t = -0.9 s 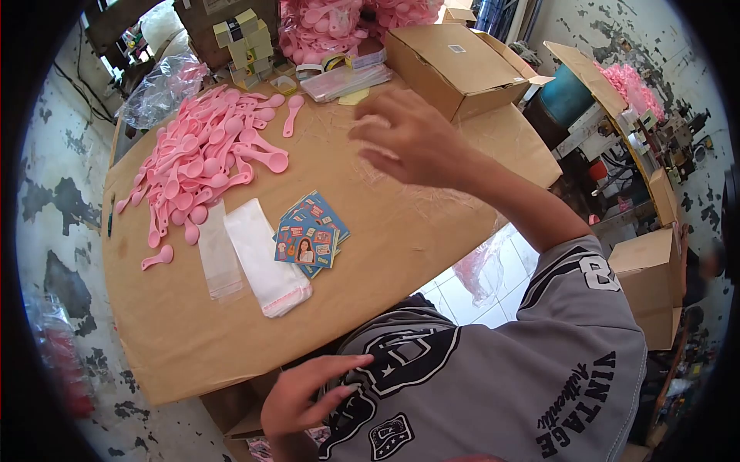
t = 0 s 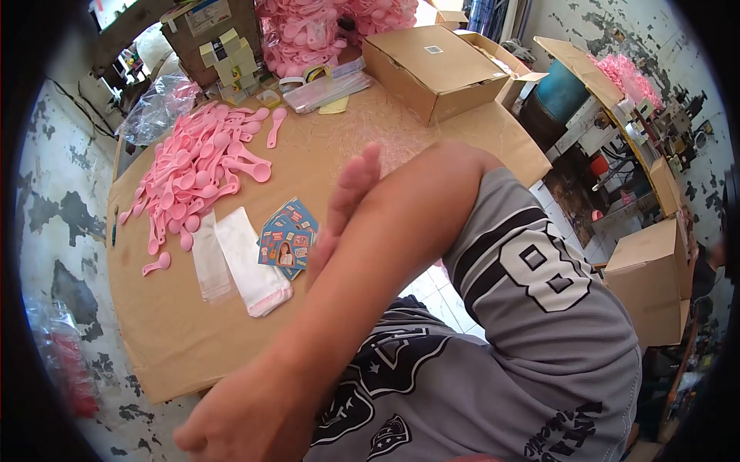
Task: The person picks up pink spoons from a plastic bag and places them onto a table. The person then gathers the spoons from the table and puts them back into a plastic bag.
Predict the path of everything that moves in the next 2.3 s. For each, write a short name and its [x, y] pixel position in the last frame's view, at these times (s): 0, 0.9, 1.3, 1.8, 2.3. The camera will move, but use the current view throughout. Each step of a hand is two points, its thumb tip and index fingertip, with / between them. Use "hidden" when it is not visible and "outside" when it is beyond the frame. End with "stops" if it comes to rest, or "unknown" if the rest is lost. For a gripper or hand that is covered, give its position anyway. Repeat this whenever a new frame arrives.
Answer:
left hand: [341, 213]/[375, 158] [257, 195]/[308, 136] [370, 223]/[376, 194] [384, 252]/[389, 226] [361, 243]/[353, 201]
right hand: outside [280, 424]/[263, 411] [269, 131]/[256, 130] [374, 122]/[354, 129] [373, 153]/[344, 157]

